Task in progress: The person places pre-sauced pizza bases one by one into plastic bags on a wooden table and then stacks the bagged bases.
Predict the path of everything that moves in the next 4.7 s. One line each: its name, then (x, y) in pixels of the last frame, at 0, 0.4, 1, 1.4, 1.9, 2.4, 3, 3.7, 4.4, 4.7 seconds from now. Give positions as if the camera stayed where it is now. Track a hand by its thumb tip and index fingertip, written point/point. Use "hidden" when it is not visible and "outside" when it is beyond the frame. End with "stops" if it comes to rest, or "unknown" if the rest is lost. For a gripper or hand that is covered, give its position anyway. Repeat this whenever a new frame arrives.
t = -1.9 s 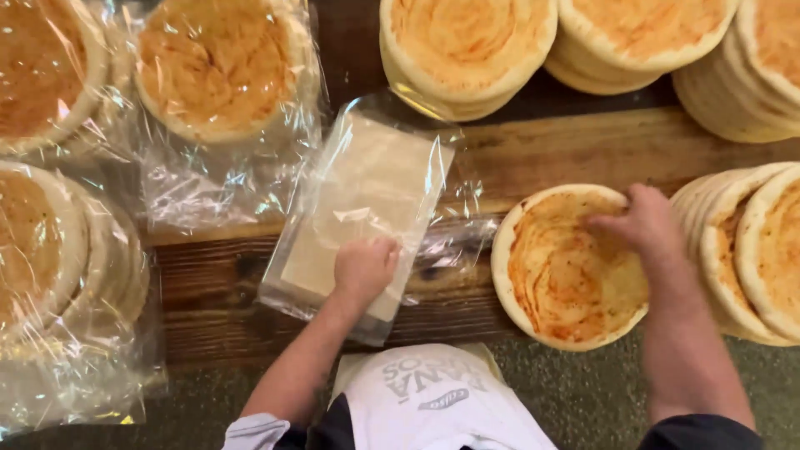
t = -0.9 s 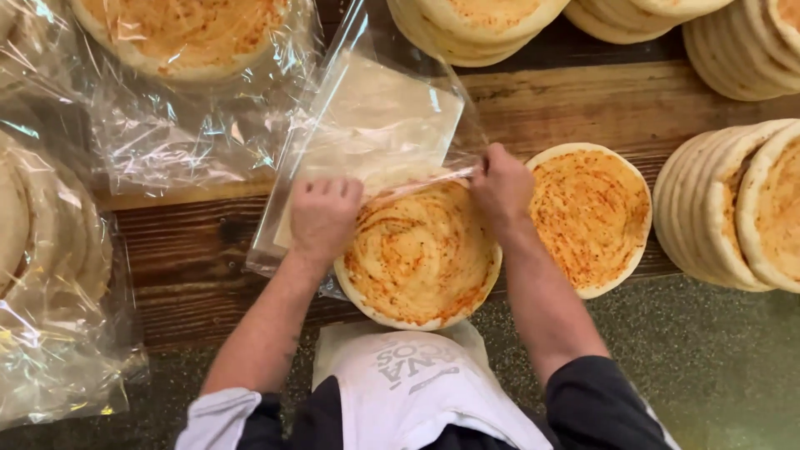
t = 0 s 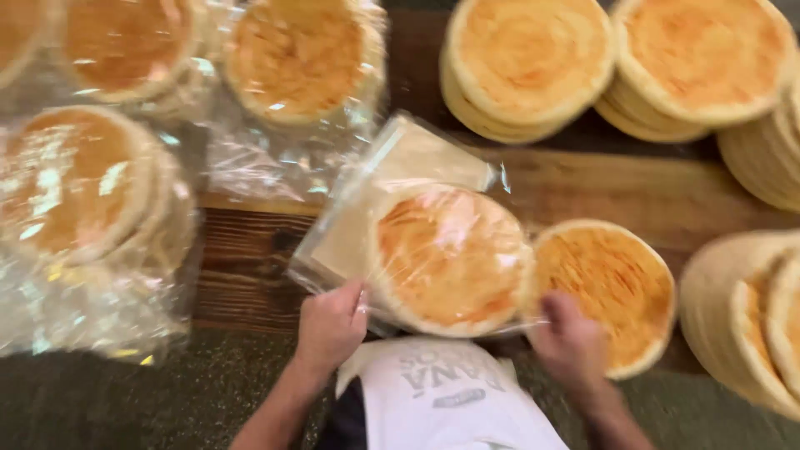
sauced pizza base: (450, 260) (417, 245) (283, 26) (292, 56) stops
pack of clear plastic bags: (394, 206) (394, 206) (394, 206) (412, 218) (430, 202) (433, 201) (433, 202) (429, 203) (414, 193) (422, 193)
clear plastic bag: (438, 244) (427, 200) (287, 73) (289, 108) stops
clear plastic bag: hidden hidden hidden hidden hidden hidden hidden hidden (471, 348) (615, 236)
left hand: (358, 302)/(362, 302) (210, 93)/(215, 139) (172, 148)/(180, 131) (332, 252)/(329, 249) (430, 314)/(429, 279) (430, 303)/(426, 300) (417, 306)/(406, 263) (410, 299)/(400, 256) (416, 294)/(417, 268) (453, 227)/(474, 238)

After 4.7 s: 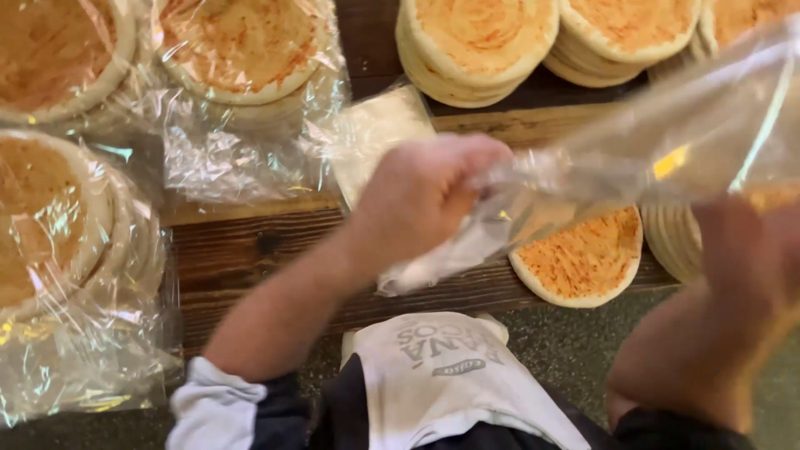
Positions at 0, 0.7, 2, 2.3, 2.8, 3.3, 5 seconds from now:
clear plastic bag: (625, 156) (456, 193) (471, 194) (476, 193) (471, 190) (469, 191) (432, 173)
left hand: (491, 172)/(513, 179) (476, 240)/(469, 221) (500, 232)/(502, 232) (498, 215)/(503, 215) (509, 242)/(504, 228) (488, 221)/(492, 222) (366, 193)/(372, 179)
right hand: (686, 146)/(765, 93) (520, 228)/(522, 232) (524, 219)/(528, 239) (540, 234)/(552, 231) (512, 229)/(508, 228) (511, 211)/(510, 244) (521, 193)/(522, 191)

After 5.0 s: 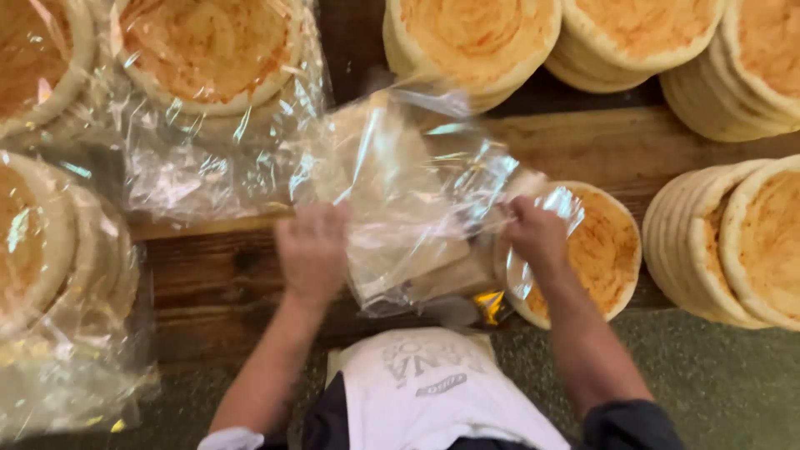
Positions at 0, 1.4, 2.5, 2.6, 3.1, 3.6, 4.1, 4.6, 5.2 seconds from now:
sauced pizza base: (571, 254) (663, 345) (427, 267) (427, 267) (420, 208) (287, 113) (190, 43) stops
clear plastic bag: (412, 194) (430, 209) (420, 177) (422, 199) (461, 260) outside (199, 102) stops
clear plastic bag: hidden hidden hidden hidden hidden (412, 209) (412, 209) (429, 199) (439, 198)
left hand: (336, 221)/(343, 206) (442, 233)/(436, 236) (341, 245)/(332, 239) (346, 281)/(338, 281) (182, 284)/(233, 301) unknown
right hand: (510, 211)/(512, 209) (770, 388)/outside (497, 231)/(498, 231) (505, 270)/(508, 274) (660, 237)/(618, 239) outside (408, 218)/(415, 186) (490, 210)/(492, 198) (487, 260)/(481, 261)

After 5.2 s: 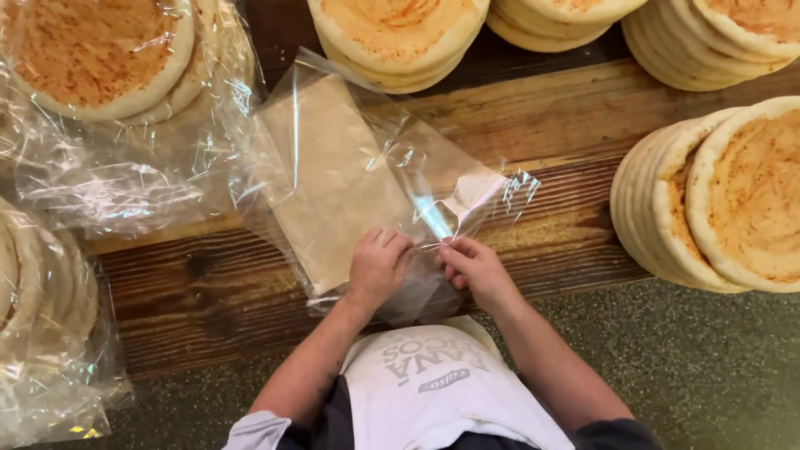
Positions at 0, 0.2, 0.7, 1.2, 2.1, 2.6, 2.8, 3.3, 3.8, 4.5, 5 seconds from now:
sauced pizza base: (400, 20) (400, 20) (400, 20) (400, 20) outside (504, 10) (520, 211) (410, 263) (420, 260) (149, 227) (189, 252)
clear plastic bag: (381, 188) (375, 188) (366, 188) (372, 188) (367, 196) (374, 187) (354, 181) (375, 181) (386, 193) (171, 301) (199, 288)
left hand: (417, 251)/(409, 248) (414, 250)/(406, 248) (376, 213)/(375, 214) (385, 230)/(384, 207) (357, 229)/(365, 218) (374, 219)/(376, 212) (375, 203)/(376, 203) (367, 204)/(375, 196) (339, 283)/(329, 280) outside (257, 301)/(217, 278)
right hand: (440, 248)/(438, 248) (433, 243)/(434, 253) (429, 240)/(426, 264) (427, 217)/(430, 216) (437, 23)/(476, 19) (552, 40)/outside (593, 219)/(612, 167) (465, 251)/(494, 223) (493, 238)/(498, 242) (363, 375)/(361, 372) (399, 263)/(400, 223)

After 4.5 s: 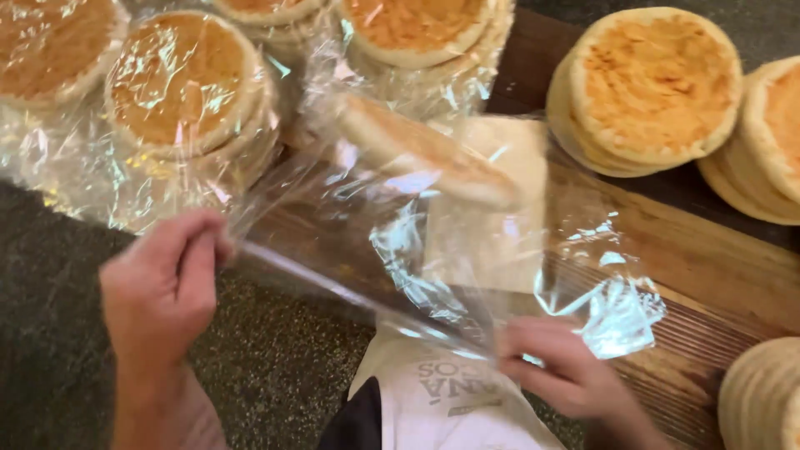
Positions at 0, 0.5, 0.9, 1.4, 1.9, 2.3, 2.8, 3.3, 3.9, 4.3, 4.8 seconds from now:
sauced pizza base: (425, 153) (350, 184) (337, 177) stops
clear plastic bag: (388, 212) (337, 215) (324, 202) stops
clear plastic bag: (550, 256) (550, 256) (534, 250) (528, 256) (536, 253) (541, 253) (542, 260) (530, 243) (524, 250) (506, 239) (515, 239)
left hand: (208, 229)/(227, 224) (376, 254)/(367, 216) (504, 313)/(511, 291) (538, 308)/(537, 303) (579, 322)/(576, 311) (583, 316)/(584, 304) (527, 273)/(533, 238) (508, 238)/(505, 238) (474, 248)/(482, 239) (411, 227)/(418, 222) (466, 251)/(465, 250)
right hand: (507, 365)/(500, 362) (507, 300)/(532, 268) (556, 267)/(566, 250) (605, 340)/(598, 338) (586, 300)/(584, 322) (615, 324)/(616, 317) (579, 311)/(582, 322) (565, 295)/(559, 317) (529, 270)/(529, 280) (557, 306)/(572, 314) (637, 196)/(657, 178)

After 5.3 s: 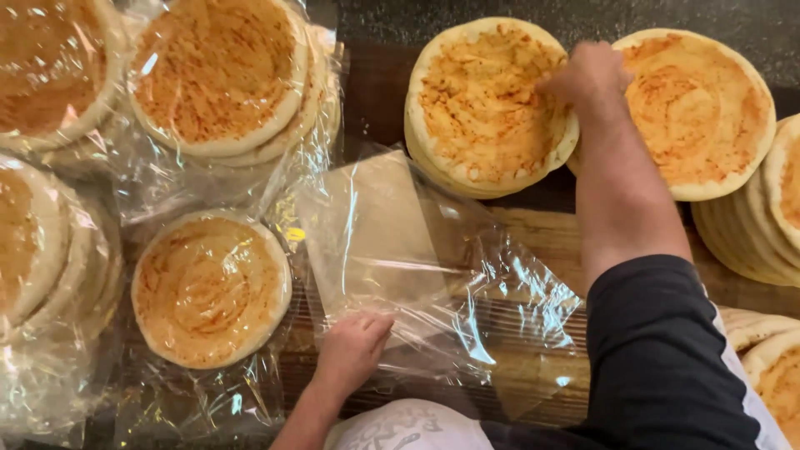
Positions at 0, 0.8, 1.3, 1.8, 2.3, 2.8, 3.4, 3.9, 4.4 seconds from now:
sauced pizza base: (492, 100) (526, 420) (414, 366) (423, 338) (216, 358) (206, 299) (202, 287) (194, 286) (194, 286)
clear plastic bag: (419, 275) (404, 270) (420, 276) (422, 313) (229, 386) (213, 324) (203, 313) (193, 319) (193, 319)
clear plastic bag: hidden hidden hidden hidden hidden (420, 357) (493, 322) (496, 325) (505, 329)
left hand: (390, 329)/(393, 320) (404, 295)/(409, 295) (385, 331)/(391, 327) (335, 409)/(336, 402) outside (239, 392)/(212, 360) (267, 355)/(249, 328) (468, 361)/(464, 351) (470, 373)/(472, 349)
right hand: (534, 90)/(572, 68) (612, 425)/(645, 390) (478, 362)/(514, 340) (502, 436)/(506, 440) outside (273, 369)/(291, 321) (459, 312)/(503, 292) (562, 382)/(561, 385) (533, 373)/(530, 371)

